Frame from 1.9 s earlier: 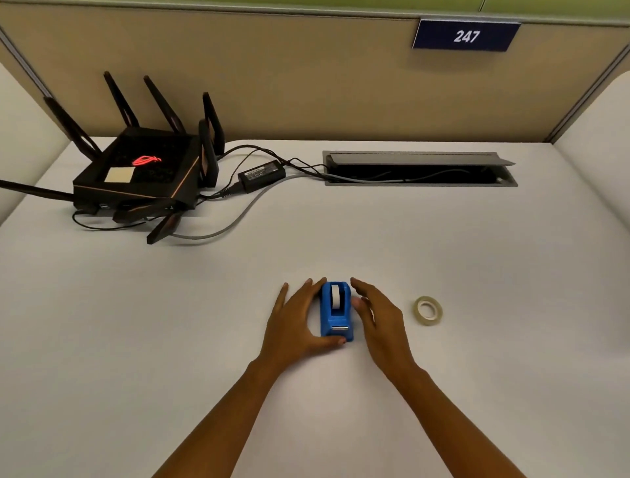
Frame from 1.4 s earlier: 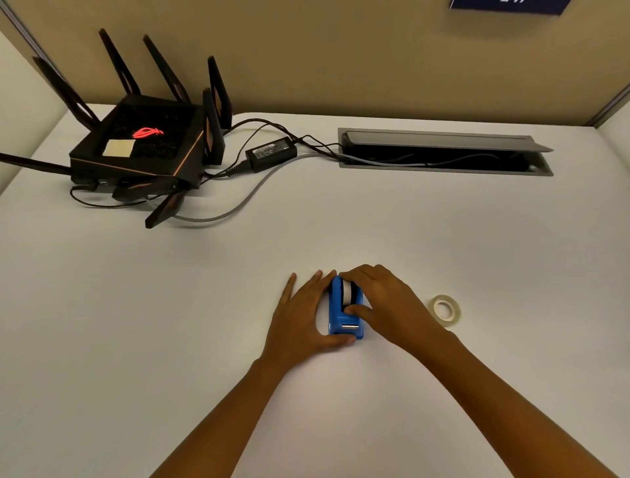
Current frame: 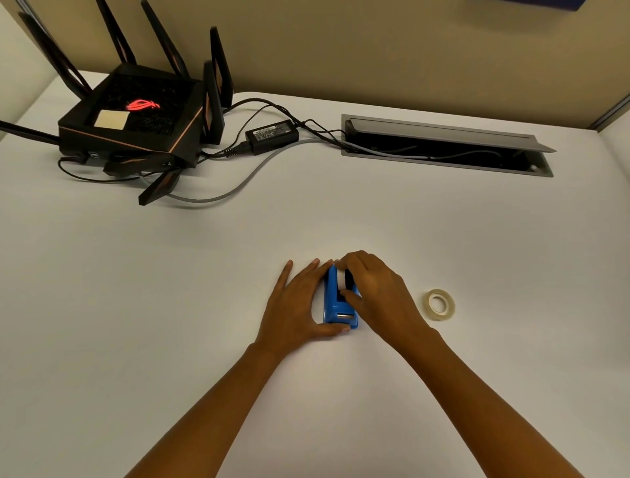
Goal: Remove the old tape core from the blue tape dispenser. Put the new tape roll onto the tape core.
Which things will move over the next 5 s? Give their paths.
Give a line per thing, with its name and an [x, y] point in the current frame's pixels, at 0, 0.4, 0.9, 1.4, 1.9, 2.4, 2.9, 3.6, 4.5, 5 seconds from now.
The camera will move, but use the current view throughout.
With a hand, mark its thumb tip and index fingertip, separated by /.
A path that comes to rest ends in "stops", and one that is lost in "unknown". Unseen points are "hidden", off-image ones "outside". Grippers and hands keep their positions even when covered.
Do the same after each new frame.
empty white tape ring: [342, 280] [348, 268] [361, 272] [350, 293] [347, 299] [344, 301] [340, 298] [362, 318] [446, 286] [497, 301]
black tape core: [345, 280] [350, 268] [362, 272] [354, 291] [352, 295] [348, 297] [351, 294] [353, 290] [335, 292] [343, 294]
left hand: [351, 323]/[332, 265] [351, 324]/[331, 265] [353, 324]/[333, 261] [345, 300]/[337, 268] [346, 304]/[344, 276] [343, 306]/[343, 277] [339, 300]/[339, 273] [364, 323]/[360, 277] [336, 294]/[342, 279] [343, 297]/[347, 282]
right hand: [341, 294]/[343, 271] [347, 279]/[348, 257] [355, 285]/[361, 258] [344, 306]/[349, 271] [350, 309]/[351, 283] [348, 307]/[349, 285] [355, 301]/[352, 276] [366, 295]/[365, 284] [429, 295]/[441, 265] [498, 315]/[496, 285]

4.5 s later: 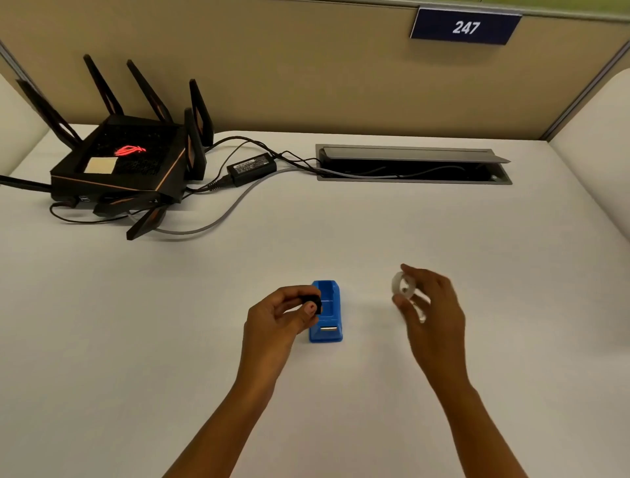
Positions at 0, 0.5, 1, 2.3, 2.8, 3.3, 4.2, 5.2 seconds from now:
empty white tape ring: [404, 286] [464, 299] stops
black tape core: [311, 304] [319, 305] [323, 316] [330, 332] [336, 324] [334, 325] [332, 320] [338, 320]
new beige tape roll: [416, 310] [416, 310] [416, 310] [339, 333] [351, 328] [348, 323] stops
left hand: [312, 305]/[316, 290] [319, 308]/[321, 294] [325, 317]/[327, 304] [342, 337]/[339, 316] [345, 327]/[346, 305] [338, 332]/[334, 303] stops
right hand: [400, 299]/[407, 270] [472, 314]/[466, 286] [408, 326]/[425, 290] [336, 350]/[343, 312] [350, 331]/[354, 308] [337, 347]/[350, 304] [332, 353]/[346, 302] [331, 352]/[342, 308]

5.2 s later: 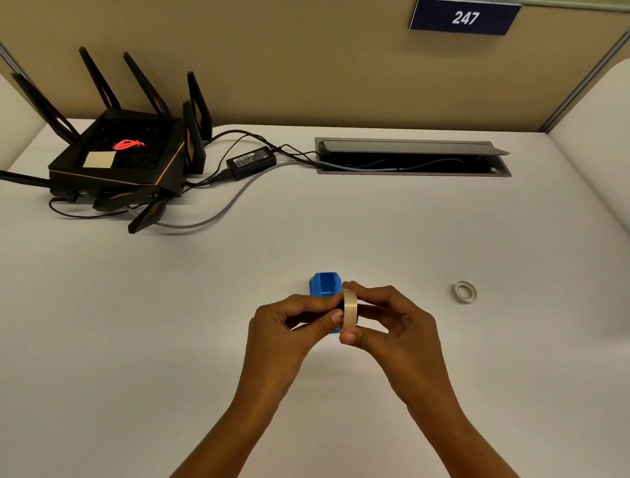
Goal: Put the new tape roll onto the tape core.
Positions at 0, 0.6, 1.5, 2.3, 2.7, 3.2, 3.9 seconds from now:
black tape core: [344, 309] [346, 305] [340, 300] [348, 296] [346, 294] [347, 296] [350, 284]
new beige tape roll: [349, 310] [348, 303] [344, 299] [350, 296] [349, 293] [349, 295] [354, 283]
left hand: [341, 317]/[340, 297] [340, 310]/[338, 289] [336, 300]/[333, 285] [343, 303]/[335, 278] [344, 301]/[334, 277] [343, 303]/[337, 278] [324, 299]/[312, 272]
right hand: [337, 340]/[348, 297] [338, 332]/[347, 286] [338, 321]/[345, 281] [338, 317]/[349, 278] [339, 315]/[348, 276] [339, 317]/[348, 279] [344, 302]/[352, 263]

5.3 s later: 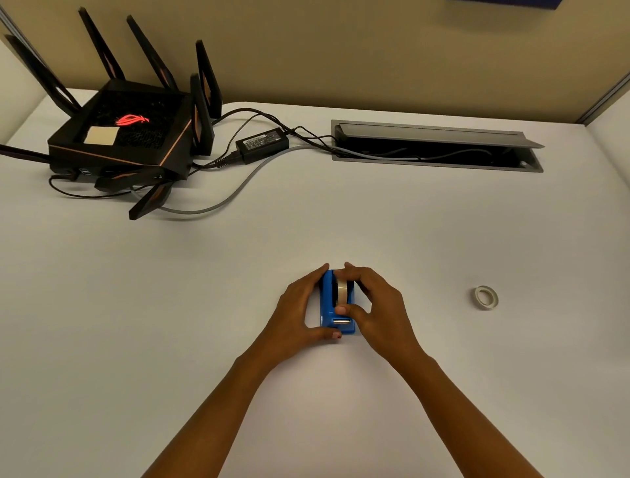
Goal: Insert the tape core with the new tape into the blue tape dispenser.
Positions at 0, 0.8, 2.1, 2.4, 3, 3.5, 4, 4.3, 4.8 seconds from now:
black tape core: [342, 291] [337, 283] [340, 283] [341, 286] [342, 282] [339, 283] [342, 274] [340, 282] [340, 290]
new beige tape roll: [342, 291] [338, 282] [340, 282] [341, 285] [342, 281] [339, 282] [342, 272] [340, 281] [340, 290]
left hand: [343, 331]/[324, 269] [342, 332]/[323, 272] [342, 331]/[322, 269] [342, 330]/[322, 270] [341, 330]/[322, 271] [347, 332]/[324, 272] [346, 313]/[324, 263] [345, 315]/[324, 266] [348, 331]/[327, 271]
right hand: [339, 303]/[339, 276] [335, 293]/[336, 272] [337, 292]/[339, 272] [336, 292]/[339, 271] [339, 291]/[343, 270] [337, 292]/[339, 269] [342, 279]/[340, 253] [339, 286]/[337, 263] [339, 297]/[340, 276]

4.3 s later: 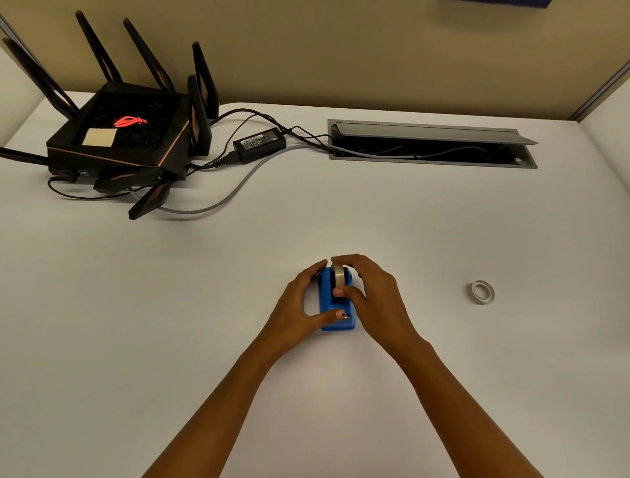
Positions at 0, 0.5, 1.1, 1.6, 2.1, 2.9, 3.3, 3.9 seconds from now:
left hand: [344, 311]/[323, 263] [348, 326]/[326, 268] [347, 325]/[327, 269] [346, 325]/[325, 268] [346, 324]/[325, 269] [349, 324]/[324, 268] [342, 297]/[327, 257] [341, 292]/[333, 261]
right hand: [338, 282]/[336, 259] [338, 293]/[338, 272] [338, 289]/[337, 270] [336, 286]/[337, 268] [335, 284]/[337, 266] [337, 284]/[340, 262] [344, 286]/[347, 265] [345, 295]/[344, 278]

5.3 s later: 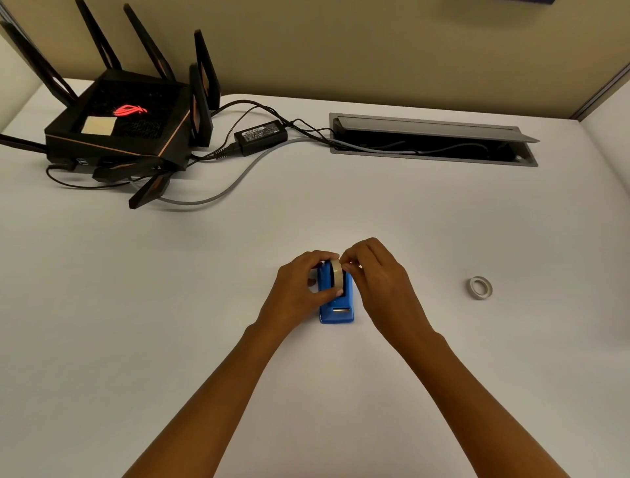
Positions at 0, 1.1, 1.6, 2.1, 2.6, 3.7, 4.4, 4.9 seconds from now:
right hand: [345, 268]/[346, 262] [340, 279]/[339, 267] [343, 277]/[337, 265] [348, 273]/[339, 266] [342, 281]/[339, 267] [346, 264]/[341, 253] stops

